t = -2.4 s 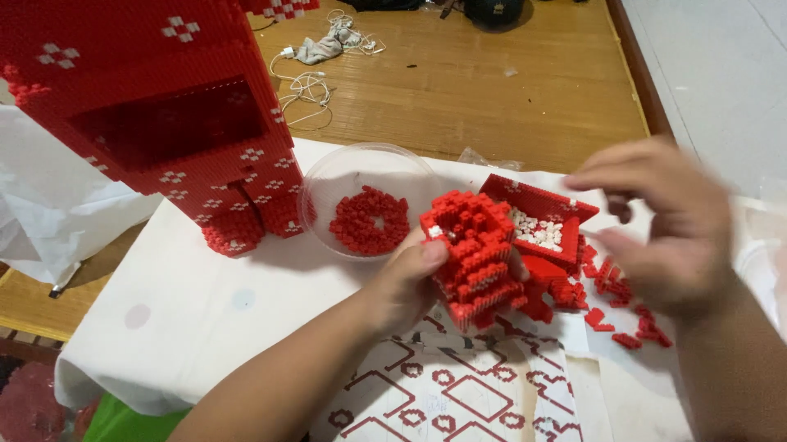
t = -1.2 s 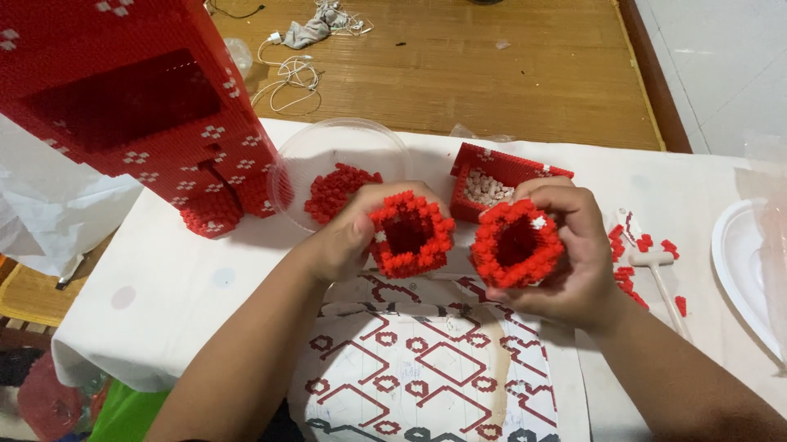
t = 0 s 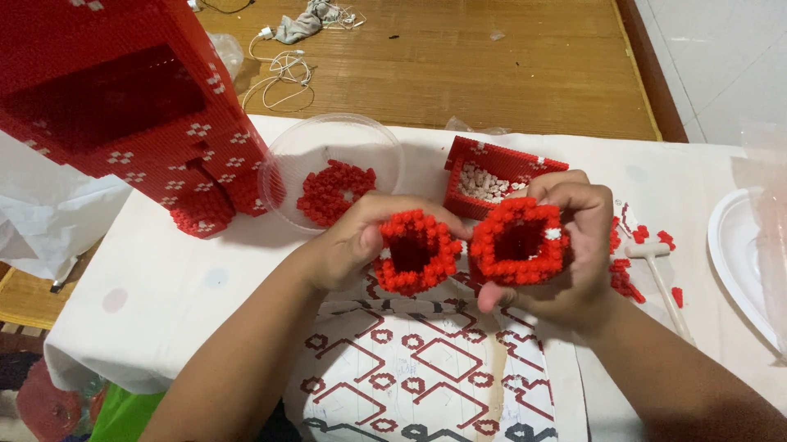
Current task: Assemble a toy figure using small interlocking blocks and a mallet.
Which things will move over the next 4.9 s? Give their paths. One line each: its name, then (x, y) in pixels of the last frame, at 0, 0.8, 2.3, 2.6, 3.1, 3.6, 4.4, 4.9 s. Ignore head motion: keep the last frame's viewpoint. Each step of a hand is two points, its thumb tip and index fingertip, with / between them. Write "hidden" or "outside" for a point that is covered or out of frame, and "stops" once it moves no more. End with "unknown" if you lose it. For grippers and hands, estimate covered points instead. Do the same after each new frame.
hollow red block piece with white accents: (416, 252) (418, 256) (422, 257) (422, 256) (422, 255) (423, 255) (422, 249) (402, 189)
hollow red block piece with white accents: (519, 243) (516, 245) (515, 245) (515, 245) (516, 245) (517, 244) (518, 235) (475, 257)
left hand: (372, 230)/(460, 232) (378, 238)/(476, 221) (377, 211)/(481, 222) (375, 208)/(480, 221) (375, 207)/(481, 222) (378, 210)/(481, 222) (368, 201)/(480, 217) (375, 204)/(424, 153)
right hand: (488, 307)/(551, 207) (476, 306)/(544, 210) (486, 307)/(544, 211) (480, 299)/(543, 211) (479, 288)/(544, 214) (479, 286)/(545, 214) (487, 285)/(541, 203) (454, 298)/(447, 228)

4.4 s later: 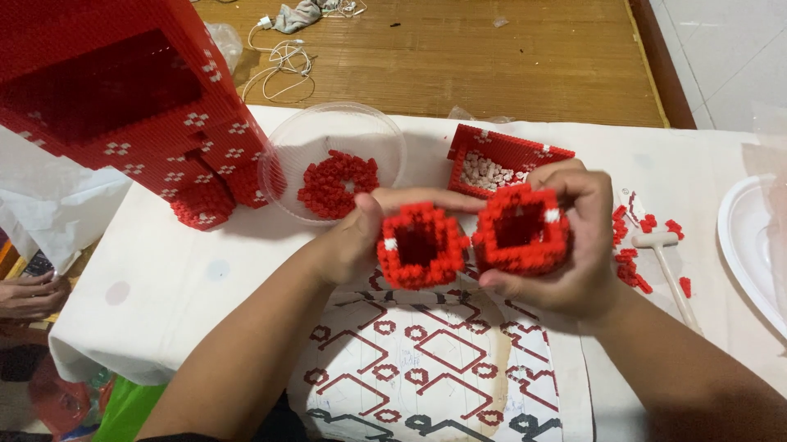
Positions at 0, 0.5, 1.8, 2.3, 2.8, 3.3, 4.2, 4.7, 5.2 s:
hollow red block piece with white accents: (422, 246) (401, 183) (481, 273) (482, 276) (494, 264) (493, 265) (516, 265) (500, 269) (488, 268)
hollow red block piece with white accents: (521, 230) (477, 252) (495, 212) stops
small white mallet: (668, 273) (668, 273) (668, 273) (668, 273) (668, 273) (668, 273) (668, 273) outside (656, 326)
left hand: (364, 197)/(482, 212) (372, 199)/(423, 145) (500, 281)/(507, 259) (499, 279)/(510, 265) (508, 317)/(496, 212) (508, 317)/(496, 215) (508, 309)/(553, 240) (491, 305)/(534, 252) (476, 316)/(524, 259)
right hand: (489, 281)/(545, 196) (455, 293)/(448, 222) (541, 252)/(537, 262) (539, 253)/(537, 262) (540, 299)/(556, 286) (547, 299)/(541, 286) (673, 268)/(701, 282) outside (673, 326)/(638, 303)

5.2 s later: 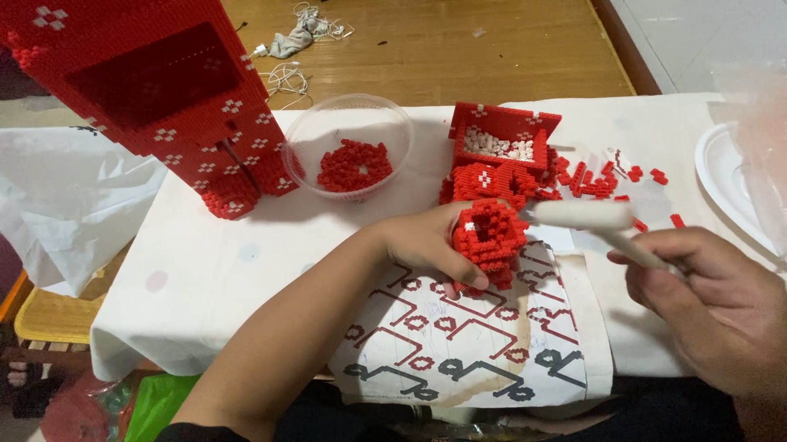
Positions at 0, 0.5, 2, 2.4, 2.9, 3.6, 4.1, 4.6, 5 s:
hollow red block piece with white accents: (488, 243) (485, 246) (487, 261) (487, 259) (490, 255) (492, 252) (492, 233) (505, 237) (509, 240)
small white mallet: (621, 238) (560, 230) (578, 279) (545, 285) (544, 284) (656, 233) (592, 237) hidden hidden
left hand: (482, 285)/(519, 233) (474, 288)/(507, 248) (479, 291)/(514, 255) (476, 287)/(518, 242) (477, 296)/(514, 250) (478, 295)/(517, 254) (480, 279)/(516, 215) (493, 258)/(524, 208) (500, 252)/(529, 207)
right hand: (650, 266)/(620, 254) (623, 278)/(592, 273) (629, 319)/(595, 305) (610, 325)/(586, 306) (606, 324)/(584, 306) (680, 280)/(652, 284) (619, 260)/(640, 240) (503, 274)/(537, 235) (509, 266)/(541, 239)

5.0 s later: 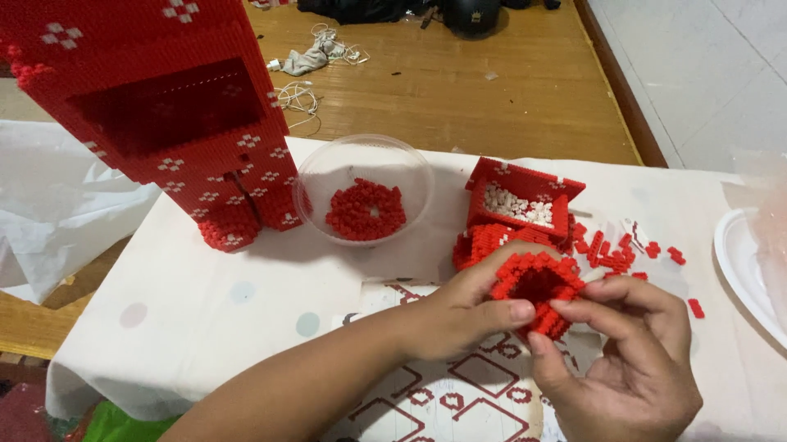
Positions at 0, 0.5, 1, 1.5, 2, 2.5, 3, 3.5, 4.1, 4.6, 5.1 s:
hollow red block piece with white accents: (537, 292) (537, 292) (529, 309) (539, 323) (540, 341) (544, 324) (541, 323) (544, 332) stops
small white mallet: hidden hidden (621, 314) (621, 314) (621, 314) (657, 310) (651, 333) (637, 336) (670, 324) (751, 297) (681, 320)
left hand: (531, 306)/(557, 261) (522, 296)/(554, 268) (543, 354)/(565, 279) (548, 379)/(580, 296) (547, 394)/(570, 315) (540, 373)/(556, 303) (539, 369)/(556, 297) (544, 378)/(564, 306) (550, 374)/(569, 318) (547, 378)/(564, 314) (547, 375)/(565, 311)
right hand: (534, 319)/(570, 296) (549, 337)/(598, 284) (536, 408)/(601, 302) (540, 391)/(583, 317) (653, 372)/(665, 340) (704, 367)/(697, 318) (708, 376)/(679, 378) (711, 387)/(689, 379) (735, 383)/(697, 374) (749, 401)/(710, 385) (740, 387)/(713, 383)

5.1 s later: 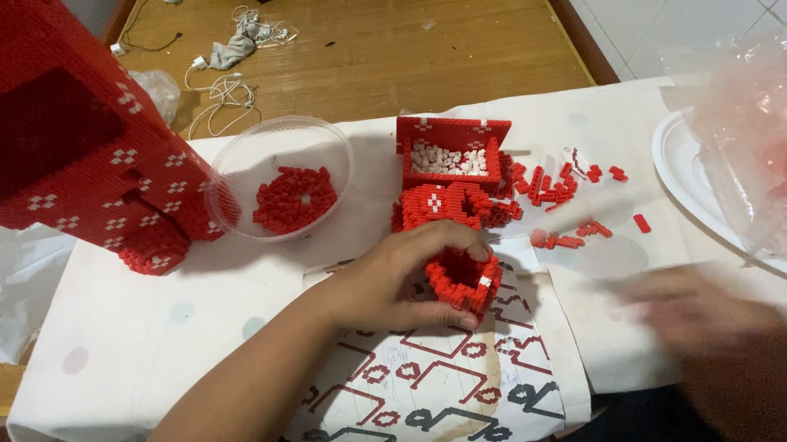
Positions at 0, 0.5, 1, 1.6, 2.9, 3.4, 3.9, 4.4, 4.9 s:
hollow red block piece with white accents: (464, 282) (463, 280) (464, 280) (468, 279) (467, 285) (467, 282) (459, 266) (449, 237) (448, 237)
small white mallet: (609, 239) (555, 282) (565, 269) (723, 190) (571, 269) (576, 266) (601, 240) (610, 254) (610, 254)
left hand: (470, 329)/(479, 260) (469, 327)/(478, 260) (469, 328)/(476, 252) (471, 330)/(478, 254) (471, 331)/(480, 255) (472, 328)/(481, 255) (463, 304)/(468, 238) (431, 276)/(411, 182) (437, 280)/(426, 183)
right hand: (671, 292)/(651, 293) (641, 308)/(621, 302) (643, 304)/(638, 312) (688, 310)/(658, 305) (641, 315)/(632, 317) (657, 288)/(642, 305) (628, 270)/(640, 259) (471, 312)/(510, 208) (478, 285)/(504, 201)

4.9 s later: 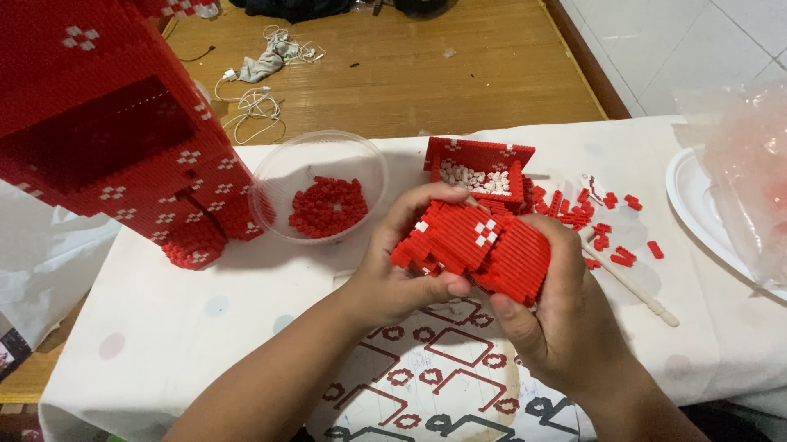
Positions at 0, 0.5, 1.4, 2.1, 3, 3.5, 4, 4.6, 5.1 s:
hollow red block piece with white accents: (473, 249) (483, 238) (402, 193) (398, 209) (406, 222) (410, 224) (408, 223) (413, 208) (408, 220)
left hand: (464, 288)/(458, 198) (449, 269)/(428, 163) (384, 206)/(380, 177) (400, 214)/(382, 157) (413, 222)/(398, 176) (388, 216)/(414, 179) (364, 238)/(381, 196) (400, 234)/(392, 167) (405, 268)/(386, 179)
right hand: (499, 296)/(525, 220) (491, 288)/(535, 207) (446, 190)/(449, 175) (450, 200)/(447, 193) (459, 231)/(457, 222) (450, 211)/(438, 196) (447, 252)/(430, 232) (427, 235)/(428, 213) (433, 266)/(433, 251)

